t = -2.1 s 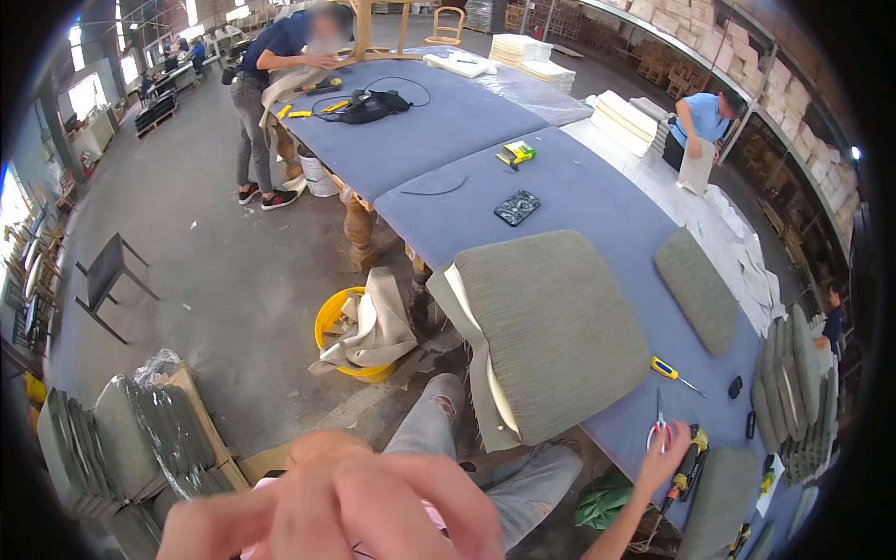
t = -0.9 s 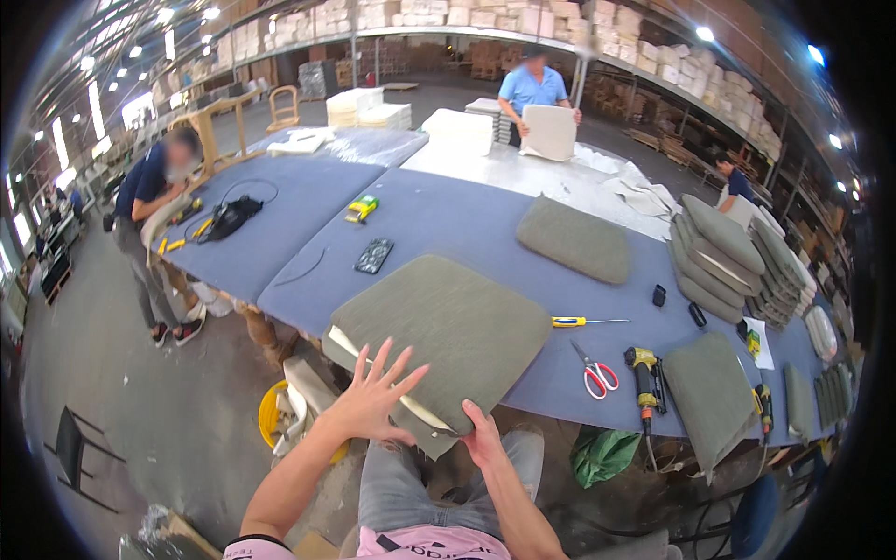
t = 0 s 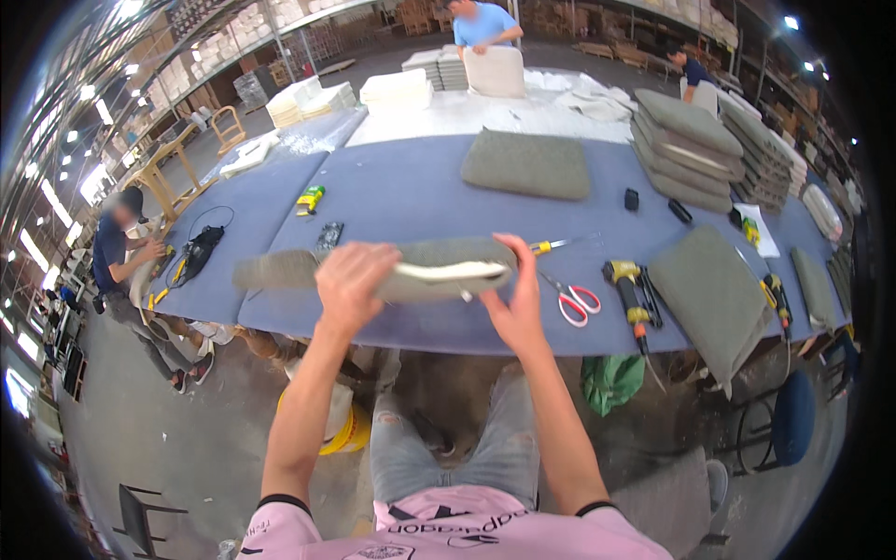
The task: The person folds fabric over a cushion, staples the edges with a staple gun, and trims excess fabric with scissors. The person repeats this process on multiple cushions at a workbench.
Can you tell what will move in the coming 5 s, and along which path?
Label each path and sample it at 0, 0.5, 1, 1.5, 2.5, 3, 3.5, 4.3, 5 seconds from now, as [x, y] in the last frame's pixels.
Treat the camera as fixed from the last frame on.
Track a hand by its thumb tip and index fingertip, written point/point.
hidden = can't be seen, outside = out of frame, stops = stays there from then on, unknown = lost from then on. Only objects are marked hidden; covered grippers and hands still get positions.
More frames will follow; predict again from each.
olive green cushion with open fabric cover: [399, 273] [437, 273] [425, 283] [418, 284] [406, 298] [394, 292] [383, 314] [385, 333] [385, 334]
left hand: [374, 274]/[388, 253] [407, 197]/[419, 195] [526, 272]/[546, 248] [528, 292]/[518, 289] [532, 330]/[513, 318] [531, 330]/[502, 332] [537, 365]/[510, 359] [512, 396]/[511, 387] [530, 395]/[507, 386]
right hand: [480, 283]/[500, 240] [527, 265]/[556, 231] [522, 282]/[569, 239] [540, 297]/[552, 279] [539, 328]/[546, 313] [523, 324]/[539, 311] [535, 358]/[543, 333] [540, 378]/[551, 362] [535, 385]/[555, 367]

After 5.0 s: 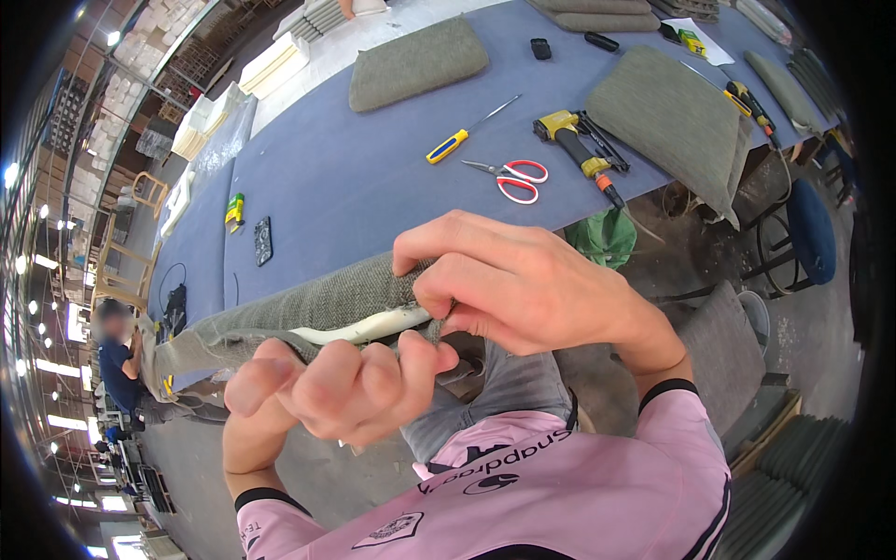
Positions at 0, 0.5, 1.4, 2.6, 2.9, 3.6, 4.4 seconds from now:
olive green cushion with open fabric cover: [315, 315] [322, 301] [307, 290] [312, 270] [307, 266] [306, 237] [324, 183]
yellow and blue screwdriver: [465, 134] [465, 134] [465, 134] [465, 134] [465, 134] [465, 134] [480, 113]
left hand: [436, 345]/[395, 350] [410, 304]/[379, 322] [419, 301]/[378, 319] [403, 268]/[357, 293] [399, 199]/[349, 200] [345, 183]/[288, 213] [410, 83]/[398, 117]
right hand: [444, 328]/[448, 302] [421, 313]/[418, 269] [424, 288]/[434, 270] [412, 275]/[427, 258] [411, 244]/[430, 205] [436, 151]/[437, 150] [464, 127]/[484, 105]

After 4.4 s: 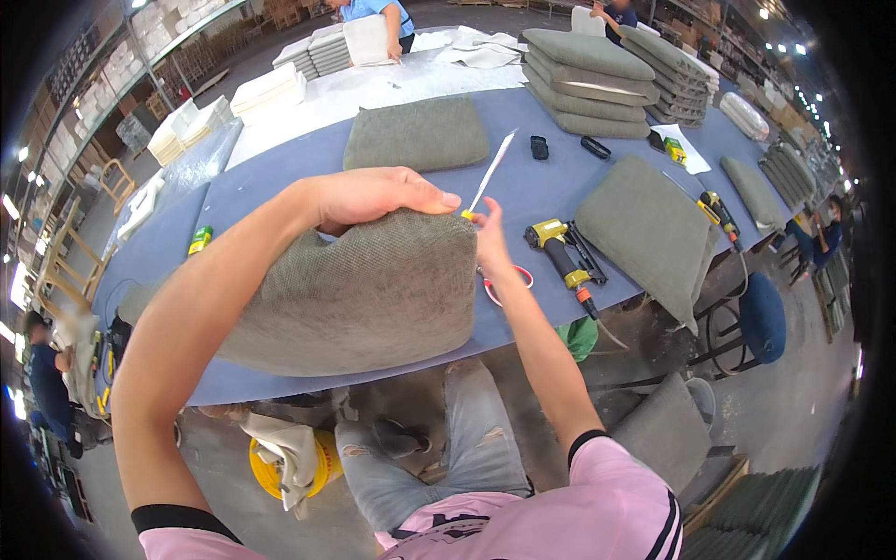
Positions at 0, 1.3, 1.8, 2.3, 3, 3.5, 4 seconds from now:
olive green cushion with open fabric cover: [343, 287] [331, 314] [348, 308] [363, 323] [351, 348] [370, 413] [358, 380]
yellow and blue screwdriver: [473, 210] [612, 188] [771, 28] [581, 89] [634, 298] [493, 219] [493, 219]
yellow and black pneumatic staple gun: [563, 256] [563, 256] [563, 256] [563, 256] [563, 256] [557, 263] [550, 315]
left hand: [458, 200]/[435, 231] [463, 221]/[455, 250] [476, 220]/[468, 256] [484, 254]/[474, 272] [492, 284]/[471, 308] [505, 441]/[474, 440] [463, 319]/[442, 327]
right hand: [456, 222]/[476, 201] [769, 131]/[724, 33] [641, 40]/[590, 23] outside/[548, 6] [692, 318]/[658, 274] [514, 234]/[533, 216] [532, 335]/[537, 308]

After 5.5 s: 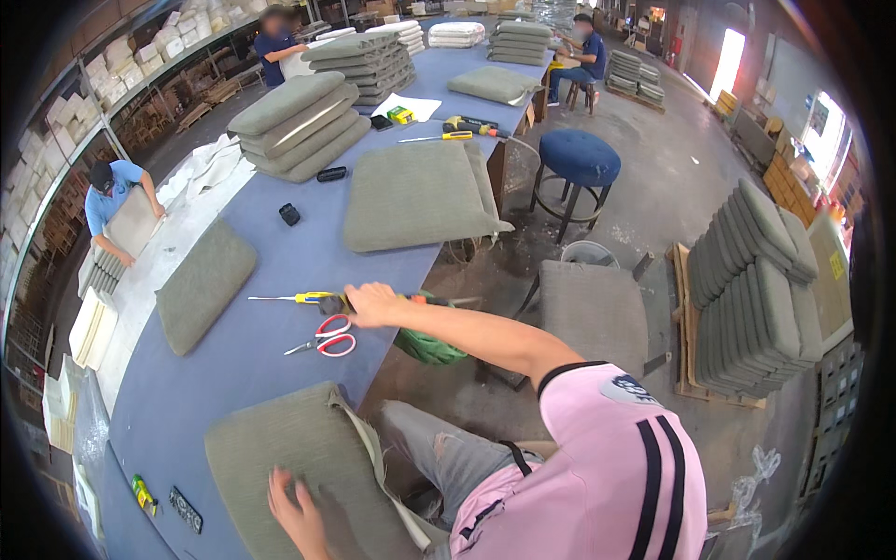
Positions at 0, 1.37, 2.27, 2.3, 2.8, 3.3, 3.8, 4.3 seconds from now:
olive green cushion with open fabric cover: [308, 476] [336, 485] [324, 491] [306, 510] [244, 493] outside outside outside
yellow and black pneumatic staple gun: [367, 304] [351, 292] stops
smartphone in dark patterned case: [186, 510] [154, 540] [156, 488] stops
left hand: [301, 492]/[283, 476] [153, 549]/[147, 519] outside outside outside outside outside outside
right hand: [347, 319]/[354, 299] [328, 369]/[328, 371] [321, 371]/[320, 376] [320, 372]/[318, 377] [244, 274]/[244, 284] outside outside unknown

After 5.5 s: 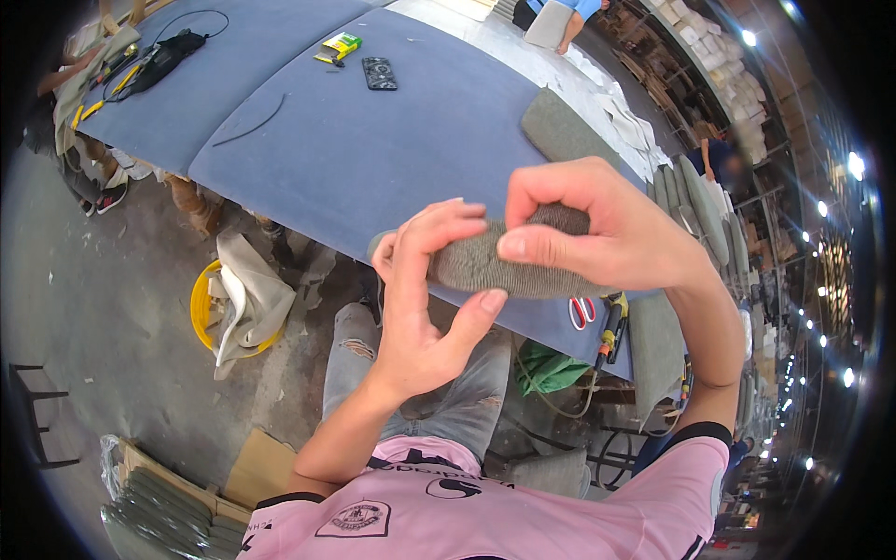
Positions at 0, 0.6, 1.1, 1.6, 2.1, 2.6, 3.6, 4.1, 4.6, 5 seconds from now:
olive green cushion with open fabric cover: [518, 259] [526, 239] [485, 212] [495, 198] [486, 279] [450, 300] [469, 222] [467, 208] [437, 178] [432, 169]
yellow and blue screwdriver: [600, 266] [600, 266] [600, 266] [600, 266] [590, 262] [707, 267] [715, 261] [736, 285] [641, 234] [576, 279]
left hand: [495, 301]/[472, 230] [533, 370]/[560, 241] [638, 236]/[638, 223] [617, 233]/[606, 223] [610, 308]/[614, 287] [597, 313]/[588, 274] [616, 268]/[588, 244] [617, 269]/[588, 240] [623, 206]/[598, 170] [616, 180]/[609, 155]
right hand: [506, 251]/[525, 247] [482, 377]/[485, 388] [633, 239]/[607, 245] [609, 234]/[587, 257] [585, 267]/[593, 267] [719, 264]/[715, 248] [730, 260]/[705, 220] [715, 247]/[705, 226] [635, 234]/[629, 239] [591, 324]/[614, 318]

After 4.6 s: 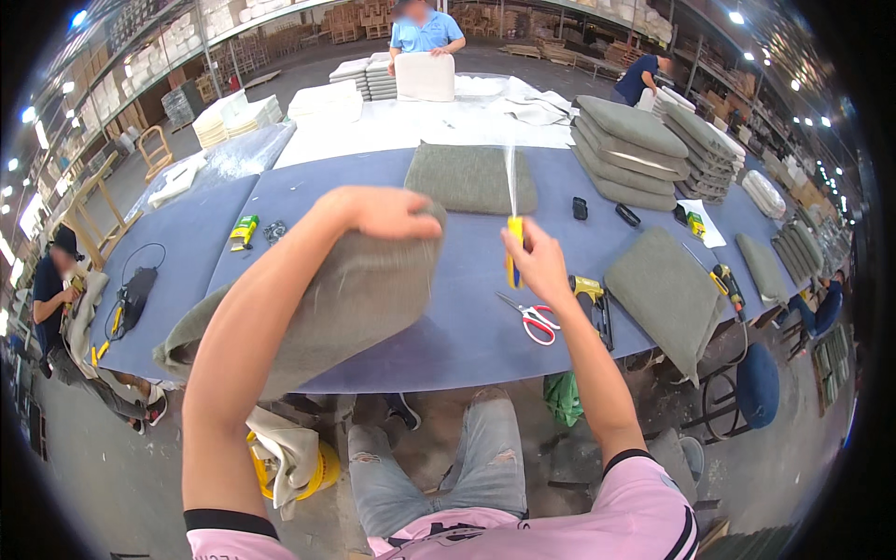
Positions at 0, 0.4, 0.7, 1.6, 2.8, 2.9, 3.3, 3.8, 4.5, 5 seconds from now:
olive green cushion with open fabric cover: [322, 308] [321, 302] [329, 303] [321, 331] [335, 275] [295, 256] [341, 316] [341, 316] [362, 336] [368, 348]
yellow and blue screwdriver: [515, 227] [524, 298] stops
yellow and black pneumatic staple gun: [591, 308] [594, 313] [594, 288] [488, 320] [589, 328] stops
left hand: [437, 233]/[420, 213] [428, 212]/[426, 190] [430, 234]/[427, 204] [421, 266]/[443, 234] [212, 132]/[198, 131] [128, 173]/[117, 172] [354, 425]/[347, 418] [361, 374]/[360, 367] [423, 420]/[407, 402] [407, 387]/[394, 387]
right hand: [504, 233]/[511, 239] [580, 323]/[598, 302] [586, 288]/[604, 269] [451, 339]/[455, 319] [573, 330]/[591, 309] [574, 336]/[596, 311] [491, 419]/[489, 406] [418, 373]/[414, 392] [428, 412]/[438, 433] [554, 333]/[568, 311]

